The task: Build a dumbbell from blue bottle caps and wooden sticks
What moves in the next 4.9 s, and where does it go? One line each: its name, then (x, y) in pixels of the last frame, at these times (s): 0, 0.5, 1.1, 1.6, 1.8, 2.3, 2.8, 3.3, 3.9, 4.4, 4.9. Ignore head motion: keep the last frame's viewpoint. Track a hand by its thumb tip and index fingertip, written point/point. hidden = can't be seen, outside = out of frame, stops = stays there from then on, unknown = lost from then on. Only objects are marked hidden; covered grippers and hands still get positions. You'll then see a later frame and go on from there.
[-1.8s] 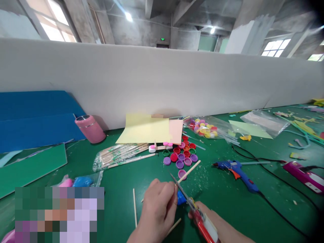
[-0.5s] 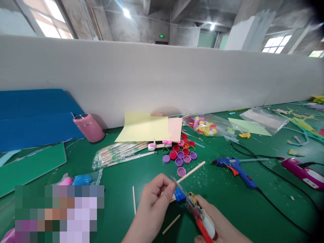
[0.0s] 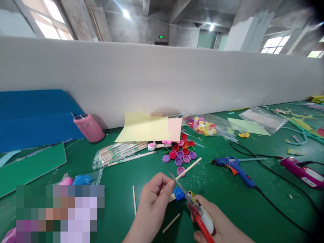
right hand: (197, 239)/(193, 219) (196, 234)/(191, 217) (196, 231)/(190, 215) (188, 231)/(190, 221) (192, 236)/(192, 219) (190, 236)/(193, 219) (189, 235)/(189, 215) (189, 229)/(190, 216) (189, 232)/(192, 219) (191, 233)/(193, 224) (189, 226)/(191, 216)

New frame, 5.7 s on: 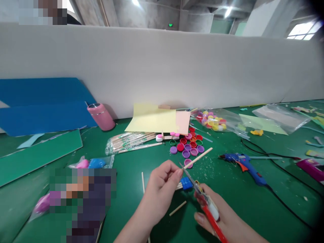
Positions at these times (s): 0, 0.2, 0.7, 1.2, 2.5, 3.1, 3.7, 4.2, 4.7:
scissors with red and yellow handles: (202, 196) (202, 200) (229, 186) (236, 187) (250, 191) stops
long wooden stick: (184, 169) (183, 170) (176, 164) (188, 174) (184, 173) (185, 173) (184, 173) (187, 180) (188, 176)
left hand: (185, 169)/(181, 182) (182, 170)/(177, 181) (175, 164)/(173, 174) (188, 177)/(188, 188) (178, 175)/(179, 187) (178, 176)/(180, 187) (178, 176)/(180, 187) (187, 180)/(184, 193) (188, 175)/(187, 186)
right hand: (196, 212)/(197, 202) (194, 216)/(198, 208) (227, 193)/(228, 180) (223, 184)/(220, 170) (188, 174)/(188, 177) (189, 174)/(186, 175) (187, 173)/(186, 178) (193, 180)/(194, 190) (195, 174)/(193, 186)

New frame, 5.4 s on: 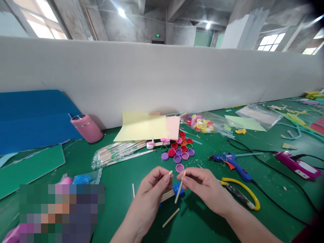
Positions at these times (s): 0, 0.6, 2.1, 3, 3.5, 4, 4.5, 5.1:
scissors with red and yellow handles: (231, 190) (231, 190) (203, 196) (199, 197) (198, 200) (201, 198) (202, 202) (205, 193)
long wooden stick: (169, 175) (168, 180) (162, 176) (162, 176) (163, 177) (162, 175) (162, 176) (167, 176)
short wooden stick piece: (180, 187) (170, 191) (170, 177) (169, 179) (171, 182) (172, 179) (171, 181) (178, 184)
left hand: (171, 174)/(172, 182) (173, 174)/(177, 178) (172, 179)/(177, 179) (170, 182)/(175, 185) (171, 184)/(177, 192) (170, 181)/(176, 185) (171, 184)/(177, 190) (178, 184)/(181, 194)
right hand: (182, 177)/(179, 184) (187, 177)/(183, 177) (209, 228)/(196, 190) (202, 231)/(192, 196) (198, 228)/(199, 205) (196, 224)/(201, 211) (199, 223)/(203, 210) (199, 207)/(205, 200)

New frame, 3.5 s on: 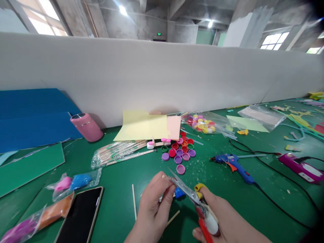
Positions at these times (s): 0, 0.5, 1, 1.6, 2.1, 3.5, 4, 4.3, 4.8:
scissors with red and yellow handles: (200, 205) (203, 204) (205, 207) (208, 197) (212, 199) (209, 200) (210, 200) (212, 195) (211, 199)
long wooden stick: (164, 180) (162, 177) (163, 178) (168, 179) (174, 187) (174, 186) (174, 186) (175, 184) (174, 186)
short wooden stick piece: (172, 185) (173, 181) (172, 184) (179, 187) (186, 195) (186, 193) (186, 195) (186, 193) (187, 197)
left hand: (172, 186)/(178, 196) (171, 184)/(177, 188) (172, 187)/(178, 193) (179, 187)/(182, 198) (186, 197)/(193, 202) (185, 196)/(193, 198) (185, 196)/(191, 204) (186, 193)/(189, 204) (186, 198)/(191, 205)
right hand: (199, 232)/(200, 208) (198, 229)/(202, 215) (200, 228)/(204, 214) (200, 210)/(206, 203) (209, 216)/(211, 198) (206, 219)/(211, 204) (202, 213)/(209, 202) (204, 209)/(211, 200) (208, 216)/(213, 202)

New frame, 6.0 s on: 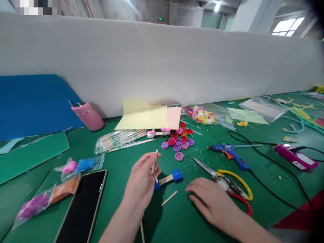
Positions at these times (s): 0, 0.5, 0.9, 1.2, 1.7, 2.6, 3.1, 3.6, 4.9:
long wooden stick: (155, 175) (154, 180) (156, 181) (154, 170) (161, 184) (158, 192) stops
short wooden stick piece: (154, 162) (156, 167) (160, 166) (163, 169) (165, 171) (165, 175) (168, 177) stops
short wooden stick: (170, 198) (167, 202) (174, 172) (167, 168) (167, 171) (166, 174) (169, 176) stops
left hand: (159, 154)/(158, 156) (158, 157)/(160, 159) (163, 157)/(165, 161) (168, 163)/(170, 167) (169, 163)/(170, 166) (168, 163)/(167, 167) (170, 166)/(172, 172) (170, 166)/(172, 173) (171, 167)/(171, 176)
right hand: (194, 195)/(186, 193) (179, 205)/(173, 209) (173, 170)/(173, 170) (167, 166)/(167, 168) (169, 167)/(162, 159) (163, 199)/(161, 158) (167, 205)/(162, 159) (169, 204)/(163, 160) (169, 203)/(163, 161)

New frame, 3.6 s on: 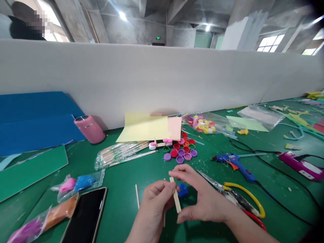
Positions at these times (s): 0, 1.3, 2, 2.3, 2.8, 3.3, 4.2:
long wooden stick: (165, 215) (164, 215) (165, 215) (166, 215) (166, 214) (143, 192) (152, 190)
short wooden stick piece: (174, 195) (175, 196) (176, 196) (177, 194) (176, 194) (178, 217) (177, 226)
short wooden stick: (177, 194) (177, 195) (178, 195) (179, 193) (178, 193) (180, 216) (178, 226)
left hand: (177, 182)/(178, 190) (178, 183)/(178, 193) (178, 183)/(177, 194) (177, 181)/(178, 193) (179, 183)/(179, 193) (144, 165)/(144, 153) (155, 170)/(160, 165)
right hand: (178, 227)/(169, 175) (178, 225)/(168, 177) (178, 226)/(169, 177) (179, 221)/(171, 176) (177, 221)/(171, 177) outside/(173, 198) outside/(177, 214)

